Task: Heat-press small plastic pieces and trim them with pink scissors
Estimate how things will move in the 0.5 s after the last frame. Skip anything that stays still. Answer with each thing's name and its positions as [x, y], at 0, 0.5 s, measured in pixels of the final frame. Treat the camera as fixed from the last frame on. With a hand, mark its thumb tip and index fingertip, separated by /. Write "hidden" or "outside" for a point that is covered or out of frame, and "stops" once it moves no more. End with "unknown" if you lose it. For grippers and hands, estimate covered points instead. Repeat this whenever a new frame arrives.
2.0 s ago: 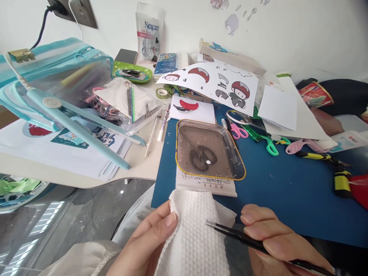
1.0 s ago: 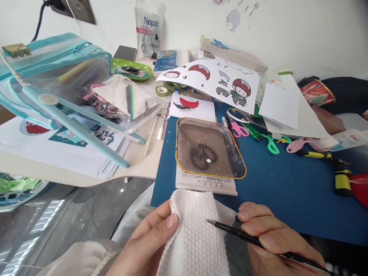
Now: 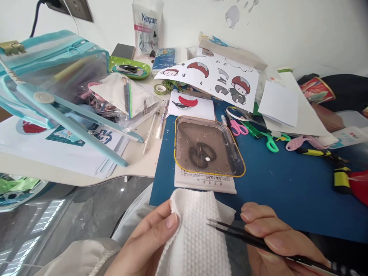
right hand: [256, 247]/[269, 246] [262, 241]/[273, 240]

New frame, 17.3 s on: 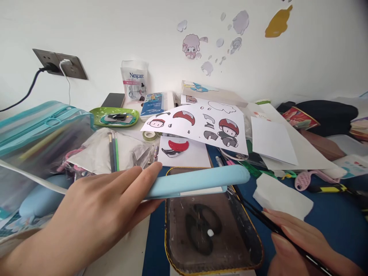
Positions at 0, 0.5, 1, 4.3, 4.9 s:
black tweezers: hidden [333, 252] hidden [250, 187] [250, 187]
light blue hair straightener: [161, 188] [150, 191] [146, 184] hidden [139, 179]
translucent tray with yellow rim: [211, 224] [211, 224] [211, 224] [317, 134] [336, 138]
left hand: [157, 194]/[159, 170] [157, 197]/[155, 168] [149, 190]/[144, 169] unknown

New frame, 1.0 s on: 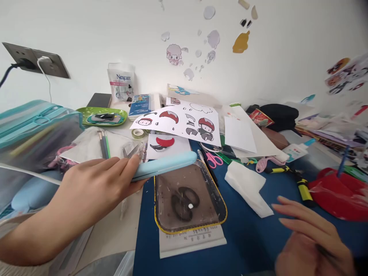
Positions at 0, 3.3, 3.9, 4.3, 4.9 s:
black tweezers: [322, 251] [212, 163] stops
translucent tray with yellow rim: [189, 195] [271, 130] [278, 132] [274, 133] [274, 133]
right hand: [286, 226]/[269, 219] [256, 139]/[264, 134] [247, 143]/[253, 140] [197, 191]/[202, 175] [198, 170]/[196, 166]

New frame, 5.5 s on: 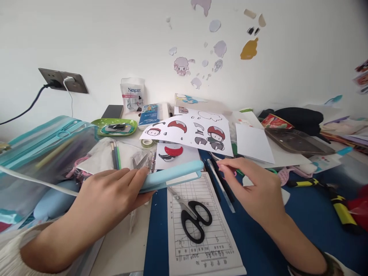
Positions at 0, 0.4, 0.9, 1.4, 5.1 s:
light blue hair straightener: [144, 182] [145, 187] [144, 188] [145, 190] [155, 205]
left hand: [153, 187]/[143, 177] [151, 191]/[146, 177] [150, 193]/[147, 176] [151, 196]/[147, 177] unknown
right hand: [225, 165]/[217, 166] [235, 168]/[229, 169] [215, 176]/[220, 182] [213, 175]/[219, 184] [212, 201]/[213, 195]

